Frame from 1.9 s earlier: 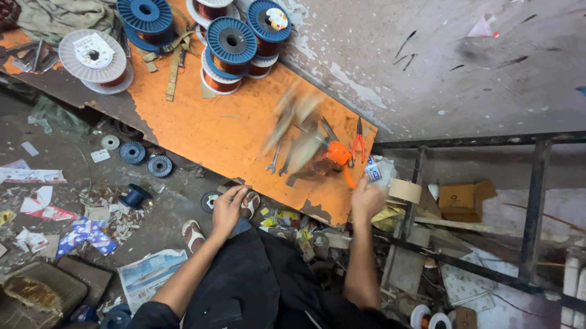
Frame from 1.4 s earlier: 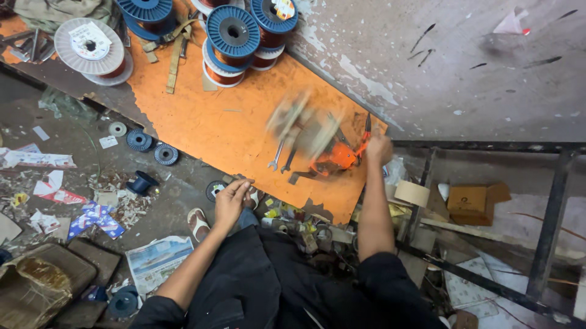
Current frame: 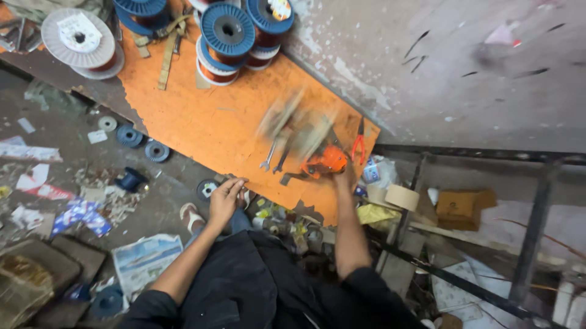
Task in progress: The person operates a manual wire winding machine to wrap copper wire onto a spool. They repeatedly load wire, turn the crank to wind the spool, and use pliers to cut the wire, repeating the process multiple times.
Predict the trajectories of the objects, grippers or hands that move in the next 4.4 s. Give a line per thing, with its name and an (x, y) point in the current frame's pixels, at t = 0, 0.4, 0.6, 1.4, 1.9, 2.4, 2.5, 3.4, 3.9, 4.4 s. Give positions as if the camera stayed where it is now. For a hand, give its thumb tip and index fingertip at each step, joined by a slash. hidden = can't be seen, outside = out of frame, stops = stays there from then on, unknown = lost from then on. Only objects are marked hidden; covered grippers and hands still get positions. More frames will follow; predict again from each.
right hand: (338, 151)/(338, 160) (363, 183)/(359, 192) (387, 160)/(379, 174) (358, 182)/(356, 197) (361, 135)/(361, 145) (364, 185)/(360, 200) (383, 169)/(377, 186) (378, 169)/(375, 182) (342, 150)/(341, 151) (390, 154)/(383, 167)

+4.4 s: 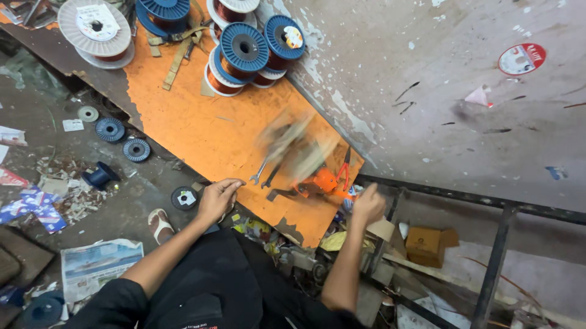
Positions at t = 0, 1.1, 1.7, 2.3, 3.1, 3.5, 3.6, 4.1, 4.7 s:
right hand: (371, 184)/(362, 195) (363, 160)/(358, 173) (354, 199)/(349, 213) (310, 185)/(316, 182) (353, 158)/(350, 168) (314, 195)/(309, 205) (320, 205)/(311, 218) (362, 194)/(357, 201) (348, 167)/(346, 176)

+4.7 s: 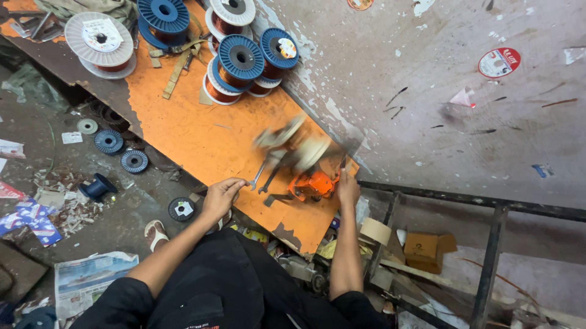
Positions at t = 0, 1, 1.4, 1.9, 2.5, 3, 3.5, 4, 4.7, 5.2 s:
orange hand-crank winding machine: (317, 185) (315, 185) (313, 176) (306, 191) (292, 189) stops
wooden two-bobbin former with copper wire coil: (297, 146) (302, 142) (299, 133) (293, 142) (293, 142) (293, 142) (293, 142) (293, 142) (293, 142) (270, 153)
metal scissors: hidden hidden hidden hidden (311, 227) (268, 190) (338, 206) (324, 188) stops
left hand: (242, 183)/(246, 185) (251, 184)/(255, 187) (245, 178)/(251, 181) (203, 145)/(204, 140) (250, 142)/(246, 138) (254, 149)/(250, 147) (216, 164)/(216, 165) (243, 174)/(246, 174) (250, 181)/(248, 172) (213, 196)/(216, 195)
right hand: (343, 169)/(342, 178) (314, 185)/(312, 187) (321, 189)/(322, 189) (313, 196)/(320, 188) (298, 241)/(308, 223) (260, 211)/(266, 188) (331, 229)/(338, 218) (314, 209)/(316, 204) (282, 175)/(282, 167) (296, 138)/(297, 130)

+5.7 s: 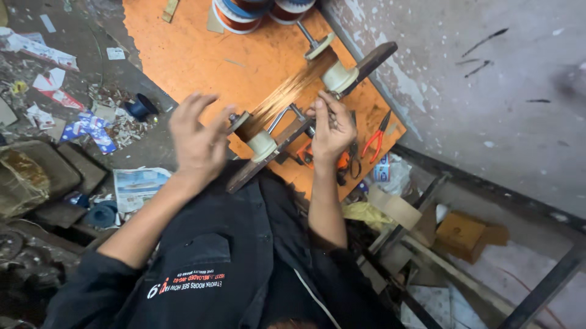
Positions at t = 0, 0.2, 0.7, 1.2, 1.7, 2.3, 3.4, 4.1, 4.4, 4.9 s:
wooden two-bobbin former with copper wire coil: (295, 102) (302, 99) (301, 97) (298, 96) (308, 100) (313, 97) (311, 99) (311, 102) (304, 104) (304, 104)
left hand: (229, 130)/(233, 110) (287, 122)/(295, 91) (277, 121)/(278, 109) (279, 121)/(285, 108) (285, 106)/(294, 97) (283, 117)/(299, 109) (297, 101)/(306, 93) (296, 112)/(303, 91) (286, 90)/(287, 84) (222, 133)/(234, 147)
right hand: (321, 102)/(324, 93) (326, 106)/(328, 97) (323, 111)/(325, 103) (299, 109)/(288, 97) (310, 115)/(311, 108) (316, 108)/(322, 96) (307, 109)/(310, 103) (320, 117)/(322, 111) (350, 131)/(349, 125) (346, 169)/(357, 159)

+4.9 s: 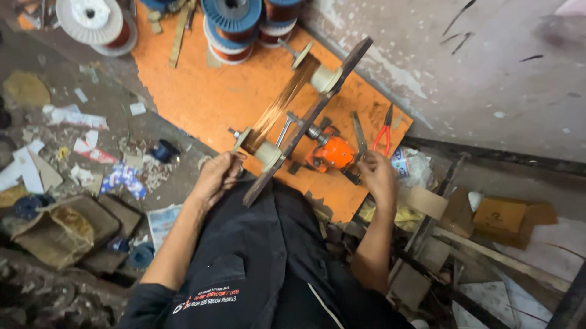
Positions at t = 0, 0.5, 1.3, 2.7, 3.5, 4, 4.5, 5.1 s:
orange hand-crank winding machine: (333, 153) (333, 152) (321, 164) (341, 142) (318, 164) (319, 148) (324, 150) (335, 147)
wooden two-bobbin former with copper wire coil: (289, 111) (289, 106) (288, 112) (309, 94) (289, 118) (287, 114) (285, 112) (301, 104)
left hand: (229, 155)/(243, 166) (231, 183)/(234, 180) (232, 190)/(237, 188) (247, 167)/(251, 166) (236, 169)/(242, 170) (236, 167)/(241, 167) (243, 167)/(248, 165) (243, 166)/(249, 164)
right hand: (356, 165)/(366, 152) (332, 178)/(345, 173) (346, 187)/(351, 195) (357, 149)/(362, 148) (407, 125)/(406, 147) (346, 143)/(354, 145) (387, 171)/(386, 186) (371, 128)/(377, 137)

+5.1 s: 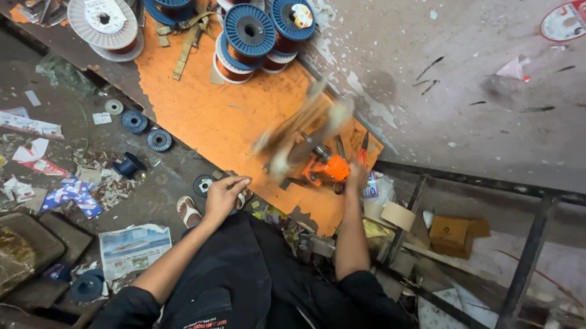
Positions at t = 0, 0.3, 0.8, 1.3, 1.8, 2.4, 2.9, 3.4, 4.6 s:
wooden two-bobbin former with copper wire coil: (300, 130) (307, 125) (296, 144) (298, 129) (291, 139) (298, 138) (297, 137) (305, 128) (302, 130)
right hand: (351, 155)/(354, 163) (336, 187)/(335, 199) (387, 174)/(381, 186) (336, 169)/(340, 169) (375, 188)/(371, 200) (338, 174)/(339, 181) (384, 184)/(379, 196) (339, 167)/(339, 173) (337, 196)/(335, 207)

